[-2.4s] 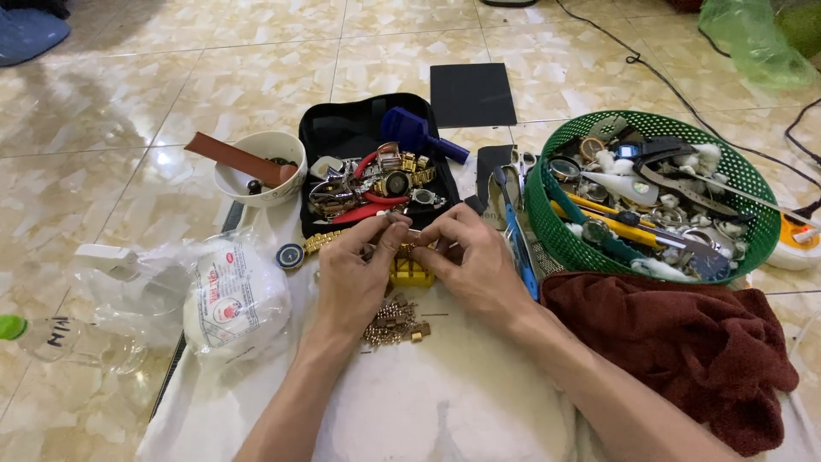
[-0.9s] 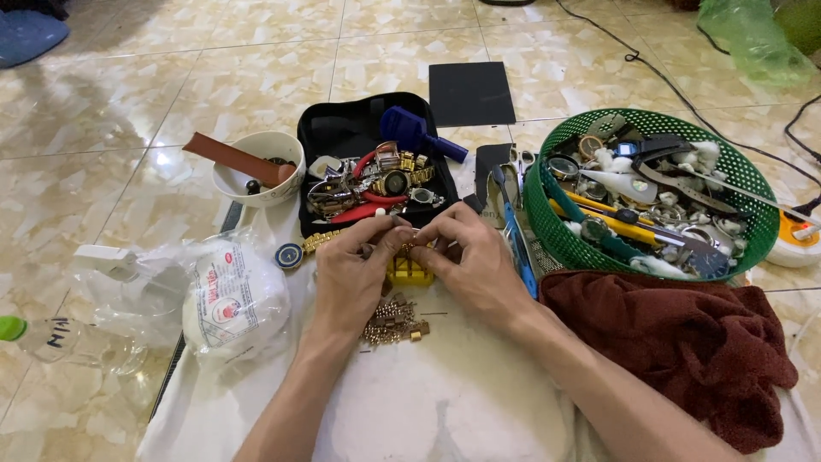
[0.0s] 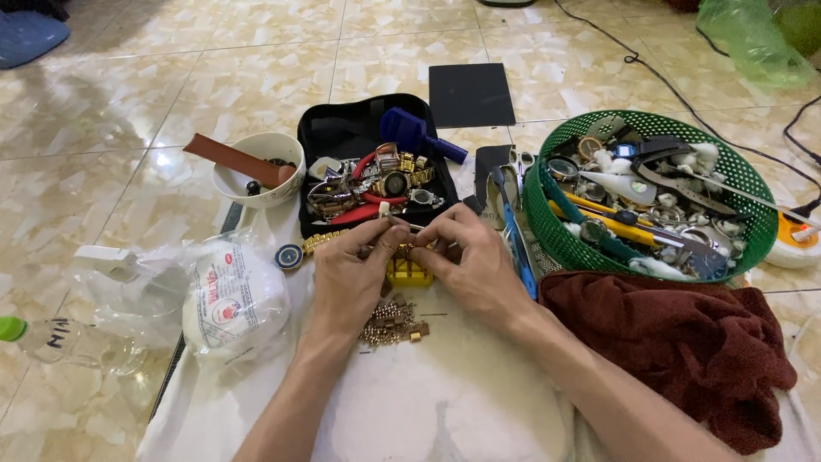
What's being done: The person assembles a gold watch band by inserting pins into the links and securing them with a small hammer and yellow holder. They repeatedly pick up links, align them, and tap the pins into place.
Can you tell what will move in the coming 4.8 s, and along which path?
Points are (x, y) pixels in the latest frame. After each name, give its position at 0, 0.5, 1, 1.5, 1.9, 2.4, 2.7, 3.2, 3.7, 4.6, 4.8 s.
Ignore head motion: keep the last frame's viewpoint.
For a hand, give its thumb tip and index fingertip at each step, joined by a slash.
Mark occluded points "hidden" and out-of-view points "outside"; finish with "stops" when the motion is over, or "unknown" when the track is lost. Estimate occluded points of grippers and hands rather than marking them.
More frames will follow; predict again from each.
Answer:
small watch hammer with white head: (391, 217) (411, 227) (437, 207) (456, 198) (456, 200) (456, 204) (455, 206) (465, 195) stops
left hand: (406, 221)/(411, 221) (415, 232)/(422, 236) (416, 235)/(424, 237) (415, 238)/(423, 241) stops
right hand: (417, 256)/(414, 249) (436, 241)/(429, 234) (459, 218)/(445, 213) (476, 204)/(462, 194) (478, 206)/(467, 195) (475, 208)/(466, 203) (476, 208)/(465, 199) (487, 202)/(472, 195) (483, 203)/(468, 192) (491, 196)/(473, 184) (490, 201)/(472, 192)

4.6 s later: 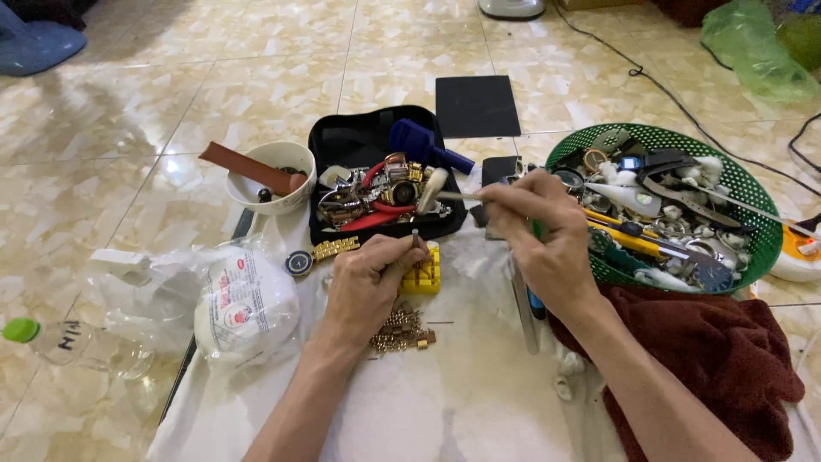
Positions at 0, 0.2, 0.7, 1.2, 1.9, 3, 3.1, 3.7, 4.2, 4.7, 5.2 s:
small watch hammer with white head: (470, 196) (467, 199) (469, 196) (465, 206) (459, 208) (458, 207) (462, 202) (450, 212) (455, 207) (465, 194) (469, 190)
right hand: (493, 202)/(475, 191) (492, 208)/(475, 198) (493, 207)/(477, 197) (494, 207)/(476, 207) (484, 209)/(472, 208) (487, 206)/(473, 202) (490, 203)/(473, 198) (477, 207)/(461, 206) (483, 207)/(468, 204) (495, 198)/(477, 194) (498, 195)/(480, 189)

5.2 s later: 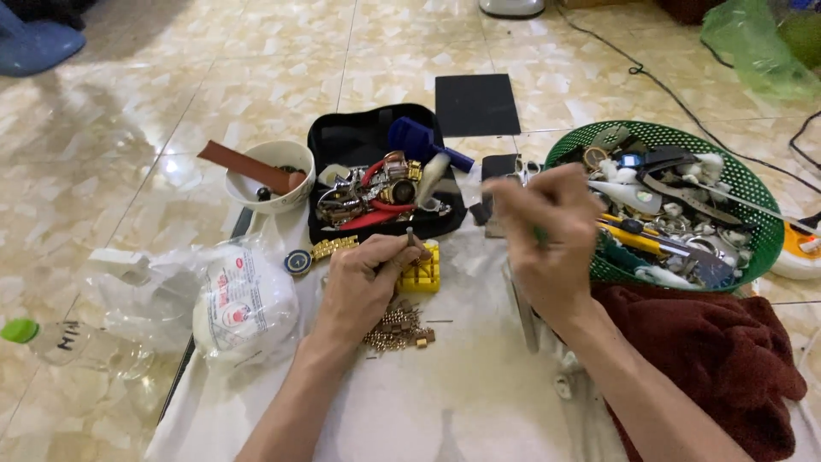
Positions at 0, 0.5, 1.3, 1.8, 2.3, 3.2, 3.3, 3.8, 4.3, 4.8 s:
small watch hammer with white head: (470, 187) (456, 199) (465, 198) (465, 199) (459, 206) (455, 214) (472, 189) (478, 182) (451, 218) (456, 211)
right hand: (499, 193)/(481, 187) (480, 206)/(466, 197) (494, 194)/(482, 197) (497, 187)/(483, 194) (487, 200)/(477, 205) (474, 210)/(472, 213) (500, 184)/(484, 190) (506, 187)/(489, 188) (476, 213)/(468, 218) (483, 211)/(471, 220)

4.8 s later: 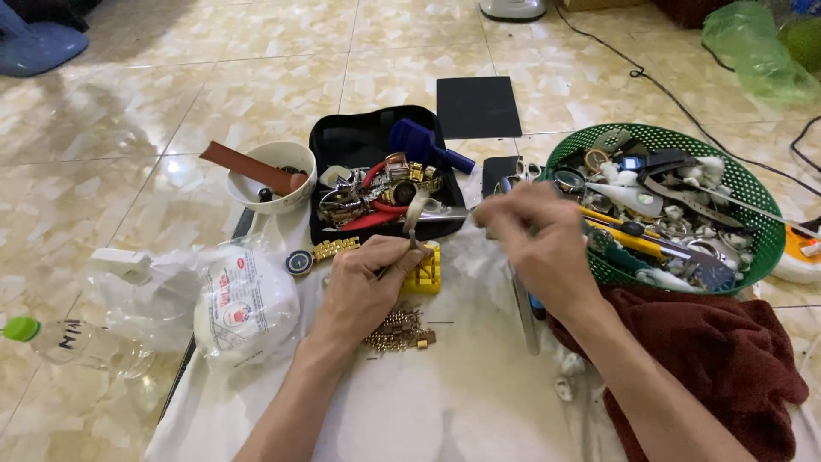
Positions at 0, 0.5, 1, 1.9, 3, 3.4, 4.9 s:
small watch hammer with white head: (458, 213) (474, 192) (463, 211) (452, 223) (469, 200) (474, 193) (475, 184)
right hand: (484, 213)/(473, 222) (507, 184)/(486, 195) (492, 205)/(486, 214) (479, 217)/(470, 226) (495, 195)/(483, 203) (498, 193)/(487, 204) (500, 182)/(489, 198)

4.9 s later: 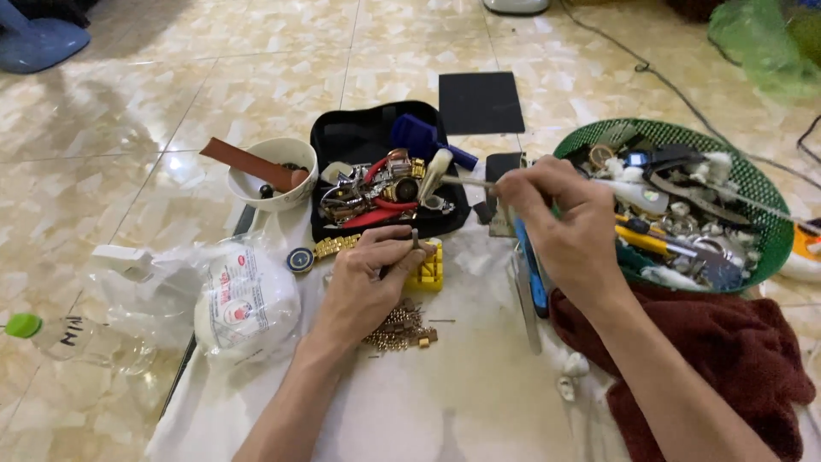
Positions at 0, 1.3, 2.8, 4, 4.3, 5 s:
small watch hammer with white head: (477, 182) (457, 247) (476, 233) stops
left hand: (422, 254)/(430, 245) (428, 260)/(430, 254) (421, 256)/(414, 238) (421, 260)/(419, 255) stops
right hand: (502, 180)/(492, 196) (485, 254)/(469, 256) (503, 257)/(489, 247) (518, 257)/(505, 251) (519, 255)/(506, 254) (521, 254)/(508, 247)

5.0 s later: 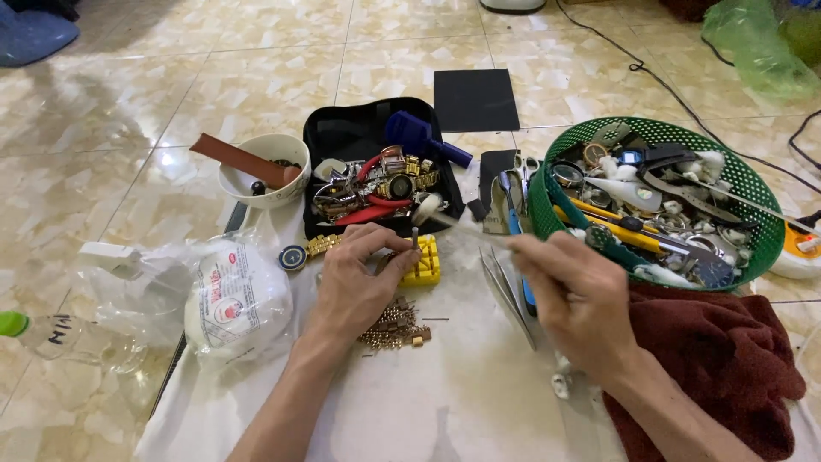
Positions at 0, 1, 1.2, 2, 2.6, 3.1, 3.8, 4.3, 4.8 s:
small watch hammer with white head: (477, 232) (494, 213) (488, 220) (472, 232) (475, 232) (478, 224) (465, 242) (468, 240) (434, 236)
thin metal pin punch: (416, 239) (412, 238) (413, 240) (414, 238) (413, 238) (410, 241) (406, 240) (392, 231) (366, 218)
left hand: (414, 257)/(412, 252) (413, 257)/(411, 252) (414, 257)/(412, 253) (412, 256)/(412, 252) (410, 255)/(410, 250) (414, 261)/(410, 255) (414, 260)/(408, 249) (410, 248)/(405, 250) (389, 232)/(393, 241)
right hand: (516, 251)/(503, 244) (531, 241)/(519, 225) (524, 244)/(512, 226) (513, 252)/(495, 244) (517, 253)/(499, 246) (515, 249)/(498, 237) (505, 255)/(485, 240) (499, 256)/(480, 248) (440, 262)/(437, 248)

